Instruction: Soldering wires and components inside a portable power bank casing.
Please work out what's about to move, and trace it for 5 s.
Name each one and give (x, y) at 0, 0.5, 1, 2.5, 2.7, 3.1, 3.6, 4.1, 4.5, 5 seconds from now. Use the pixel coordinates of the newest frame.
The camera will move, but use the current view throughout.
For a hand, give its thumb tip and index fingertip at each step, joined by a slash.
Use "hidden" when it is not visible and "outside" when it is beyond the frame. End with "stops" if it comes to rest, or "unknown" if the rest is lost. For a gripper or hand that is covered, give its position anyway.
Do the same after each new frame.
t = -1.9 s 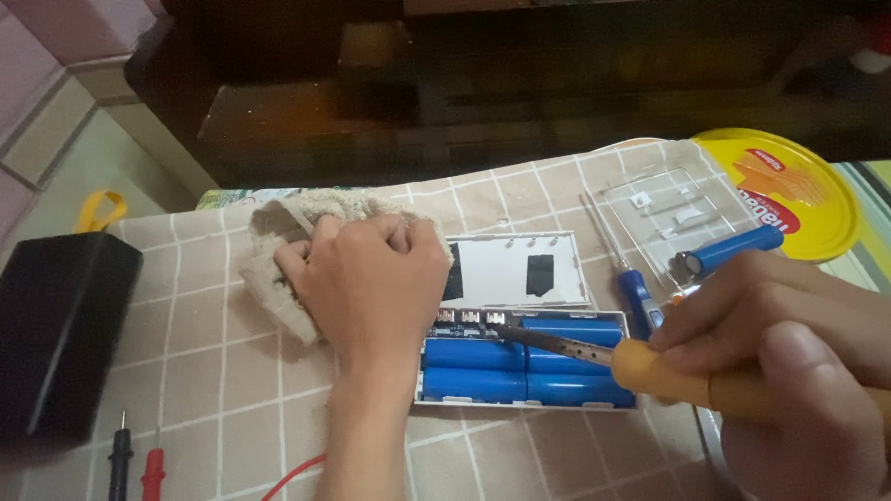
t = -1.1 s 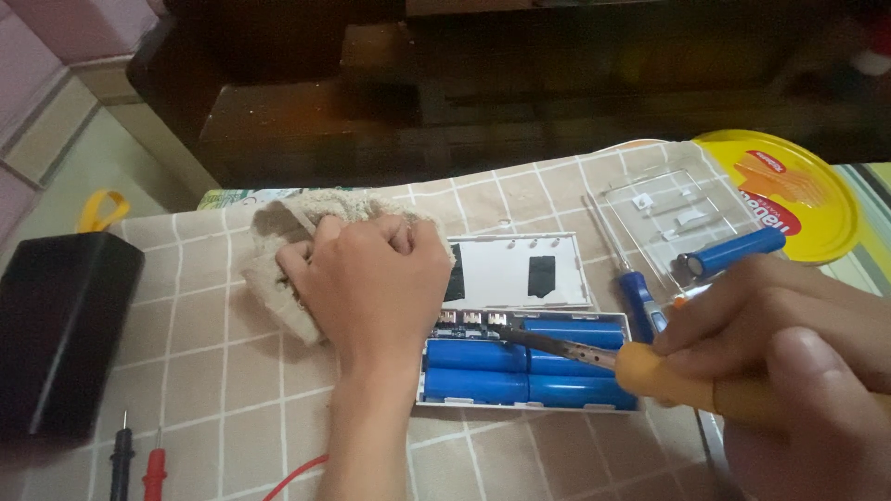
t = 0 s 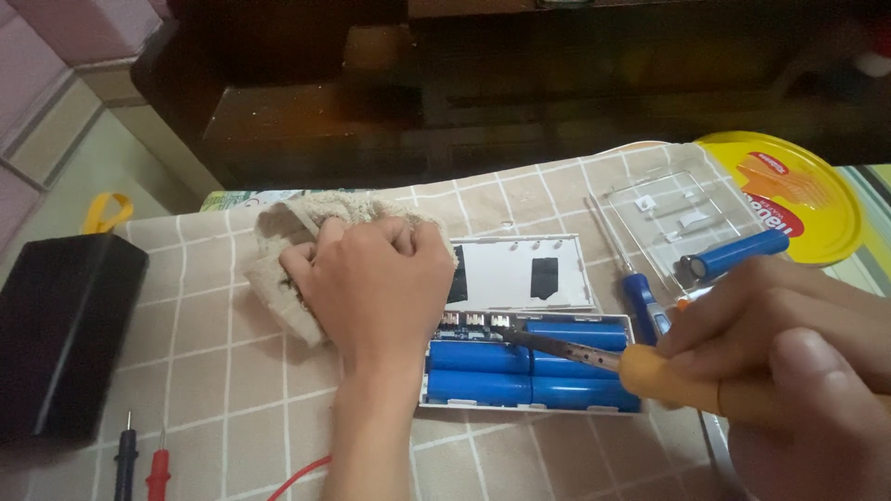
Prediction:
right hand: (728, 303)/(702, 392) (642, 360)/(699, 385) (639, 359)/(695, 391) (641, 356)/(700, 386) (647, 346)/(705, 377) (656, 344)/(705, 380) (714, 310)/(698, 386) (653, 352)/(707, 385) (645, 356)/(705, 388) (653, 353)/(706, 389)

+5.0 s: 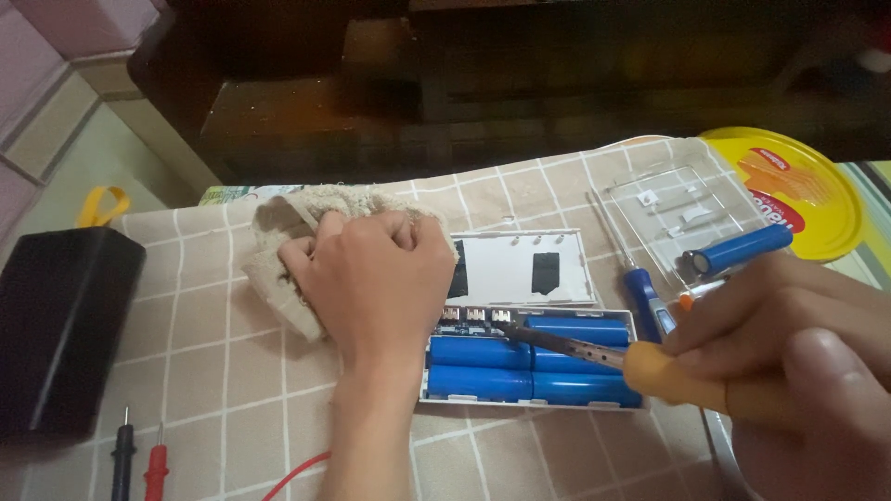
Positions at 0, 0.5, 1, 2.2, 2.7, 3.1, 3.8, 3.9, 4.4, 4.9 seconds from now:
yellow-handled soldering iron: (686, 381) (685, 381) (686, 382) (765, 396) (770, 404) (768, 396) (777, 391) (778, 384) (782, 382) (787, 417)
left hand: (412, 222)/(424, 276) (412, 224)/(424, 277) (415, 221)/(425, 271) (425, 246)/(431, 297) (422, 249)/(434, 301) (422, 244)/(432, 296) (424, 247)/(430, 305) (418, 237)/(432, 290) (419, 236)/(427, 283) (420, 235)/(424, 281)
right hand: (654, 346)/(707, 382) (650, 349)/(710, 392) (651, 351)/(714, 385) (816, 330)/(736, 389) (815, 332)/(736, 395) (824, 328)/(748, 390) (823, 337)/(756, 387) (818, 325)/(744, 380) (831, 321)/(743, 365) (832, 350)/(750, 414)

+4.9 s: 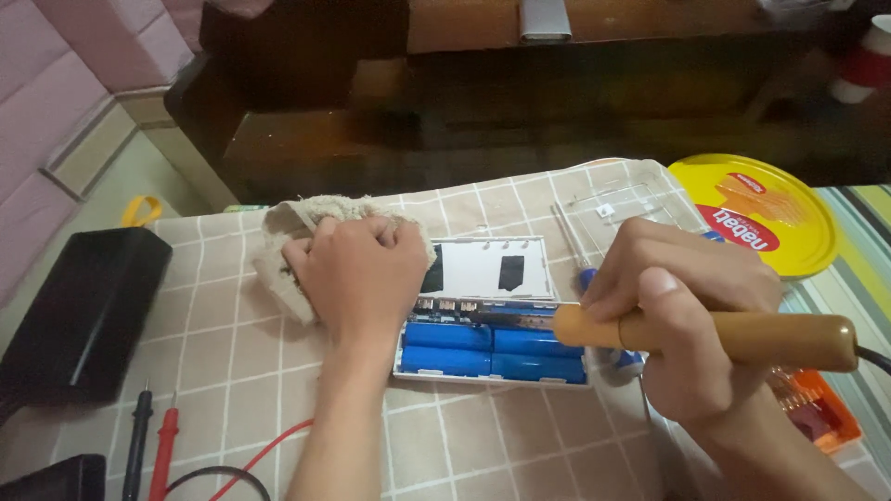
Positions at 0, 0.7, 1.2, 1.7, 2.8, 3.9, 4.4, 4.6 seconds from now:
yellow-handled soldering iron: (621, 330) (618, 330) (615, 325) (605, 338) (597, 332) stops
right hand: (635, 275)/(610, 337) (640, 284)/(603, 327) (648, 274)/(611, 326) (646, 282)/(601, 335) (634, 274)/(593, 330) stops

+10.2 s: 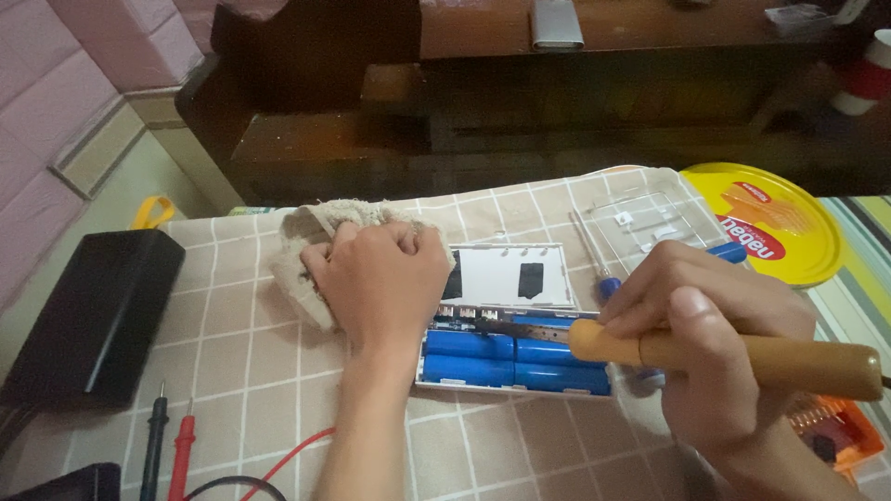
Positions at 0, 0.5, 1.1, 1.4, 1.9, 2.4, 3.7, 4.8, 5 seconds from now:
right hand: (671, 287)/(620, 335) (695, 289)/(637, 340) (680, 290)/(622, 344) (677, 292)/(617, 339) (676, 291)/(622, 341) (674, 291)/(622, 339) (672, 294)/(622, 336) (672, 298)/(626, 339) (670, 291)/(619, 334)

